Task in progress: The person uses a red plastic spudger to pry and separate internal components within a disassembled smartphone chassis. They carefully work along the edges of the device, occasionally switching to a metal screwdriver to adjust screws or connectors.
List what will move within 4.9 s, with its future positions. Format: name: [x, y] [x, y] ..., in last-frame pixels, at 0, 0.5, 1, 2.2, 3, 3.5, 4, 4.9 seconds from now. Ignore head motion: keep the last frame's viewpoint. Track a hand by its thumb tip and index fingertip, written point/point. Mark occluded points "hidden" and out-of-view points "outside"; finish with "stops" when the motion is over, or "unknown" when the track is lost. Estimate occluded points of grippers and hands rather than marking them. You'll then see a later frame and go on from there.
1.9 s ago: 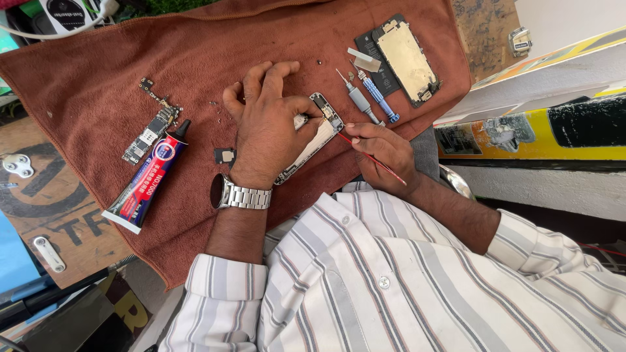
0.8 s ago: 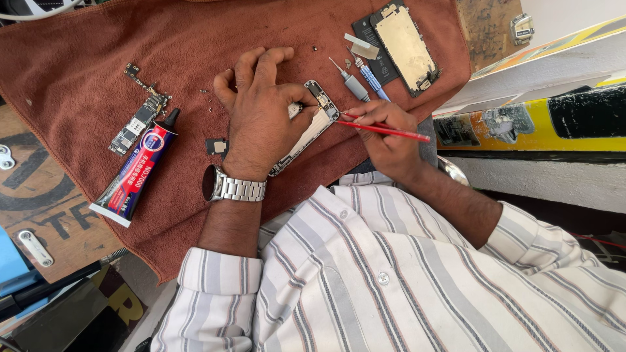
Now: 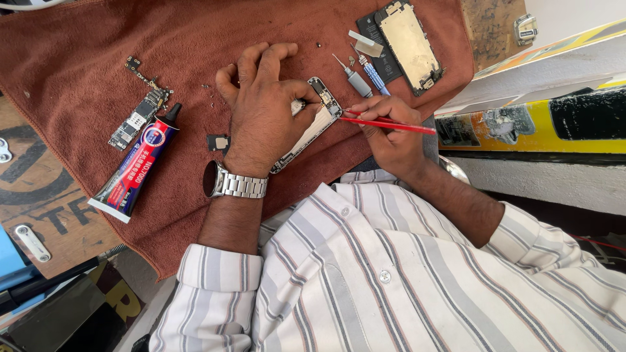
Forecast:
red tweezers: [388, 125] [388, 124] [394, 109] [377, 127] [398, 79] [376, 148] [370, 149] [370, 149]
right hand: [361, 118]/[366, 118] [362, 119]/[366, 118] [367, 111]/[371, 107] [351, 117]/[355, 115] [372, 98]/[380, 81] [357, 139]/[371, 137] [350, 136]/[365, 132] [349, 134]/[365, 138]

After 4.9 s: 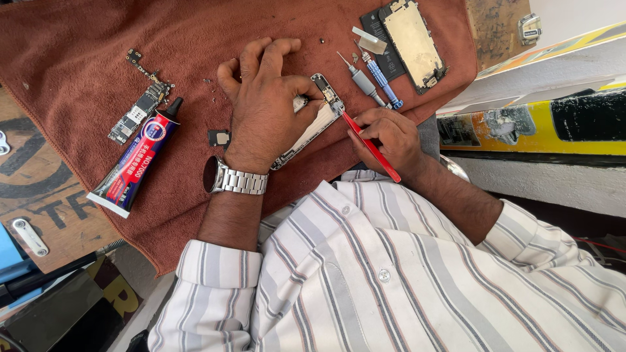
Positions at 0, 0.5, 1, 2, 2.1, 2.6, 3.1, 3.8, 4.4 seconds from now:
red tweezers: [371, 147] [386, 137] [392, 120] [390, 127] [391, 131] [385, 137] [383, 138] [367, 147] [364, 146]
left hand: [320, 107]/[313, 98] [325, 101]/[319, 94] [333, 100]/[328, 95] [333, 99]/[325, 92] [331, 100]/[323, 94] [326, 108]/[320, 100] [327, 108]/[321, 99] stops
right hand: [351, 132]/[366, 135] [363, 127]/[377, 120] [372, 110]/[378, 104] [367, 117]/[374, 112] [368, 122]/[376, 116] [361, 128]/[369, 123] [360, 132]/[367, 125] [340, 147]/[346, 140] [336, 143]/[342, 137]

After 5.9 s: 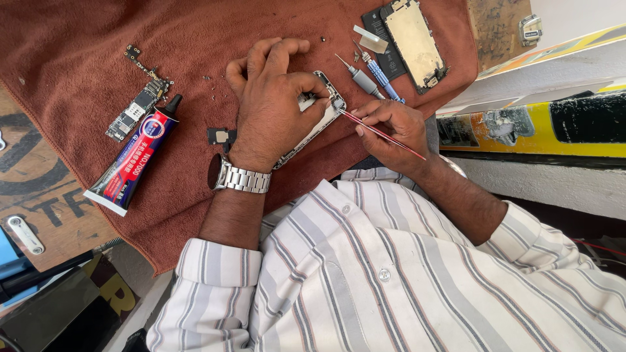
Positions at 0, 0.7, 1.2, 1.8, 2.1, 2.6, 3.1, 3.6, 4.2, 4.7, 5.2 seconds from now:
left hand: [327, 104]/[320, 99] [328, 105]/[320, 98] [324, 92]/[316, 84] [325, 91]/[316, 84] [325, 91]/[317, 84] [325, 92]/[316, 85] [327, 97]/[319, 92] [338, 110]/[329, 105] stops
right hand: [360, 129]/[370, 123] [363, 129]/[371, 121] [347, 127]/[354, 120] [352, 130]/[359, 125] [352, 129]/[359, 124] [350, 127]/[356, 121] [369, 126]/[376, 119] [361, 130]/[367, 123] [361, 129]/[370, 124] stops

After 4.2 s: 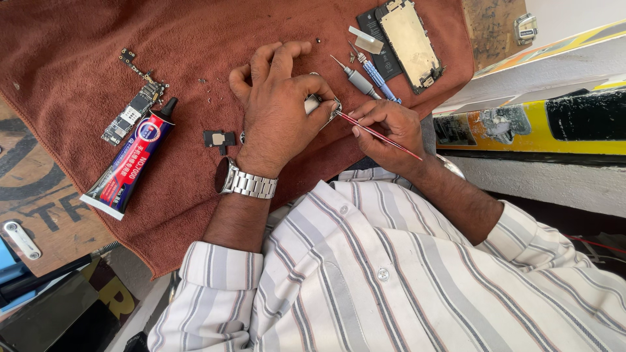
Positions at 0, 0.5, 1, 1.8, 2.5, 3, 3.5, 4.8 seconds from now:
red tweezers: [379, 136] [379, 137] [382, 139] [383, 129] [381, 128] [381, 133] [364, 145] [363, 142]
left hand: [335, 110]/[325, 104] [335, 110]/[325, 102] [335, 110]/[324, 103] [335, 110]/[327, 102] [333, 114]/[326, 103] [323, 116]/[326, 82] [326, 107]/[323, 87] [311, 112]/[322, 85]
right hand: [357, 129]/[366, 123] [357, 129]/[365, 123] [360, 131]/[369, 124] [359, 120]/[367, 113] [358, 117]/[365, 112] [358, 123]/[365, 119] [344, 130]/[352, 126] [339, 127]/[349, 123]

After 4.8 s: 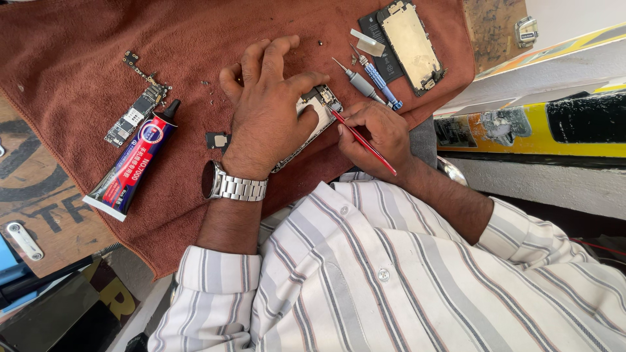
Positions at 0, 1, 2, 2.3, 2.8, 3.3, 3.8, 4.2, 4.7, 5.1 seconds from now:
red tweezers: [365, 143] [371, 137] [355, 135] [356, 135] [359, 138] [359, 136] [363, 138] [362, 137] [361, 141] [361, 144]
open silver smartphone chassis: [297, 125] [305, 133] [311, 135] stops
left hand: [313, 113]/[324, 86] [315, 99]/[296, 81] [314, 97]/[310, 91] [316, 98]/[310, 90] [317, 97]/[309, 86] [317, 97]/[310, 88] [316, 98]/[309, 89] [316, 98]/[309, 89] [313, 103]/[312, 98] [324, 106]/[317, 105]

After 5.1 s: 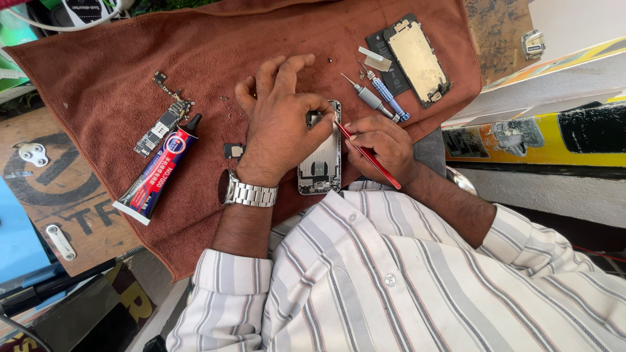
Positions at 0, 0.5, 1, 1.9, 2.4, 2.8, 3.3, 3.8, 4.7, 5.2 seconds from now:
left hand: [332, 118]/[325, 118] [330, 118]/[325, 116] [327, 115]/[324, 112] [329, 117]/[325, 115] [326, 116]/[326, 115] [328, 116]/[324, 114] [329, 118]/[326, 115] [327, 117]/[327, 114] [326, 124]/[326, 104] [329, 117]/[327, 102]

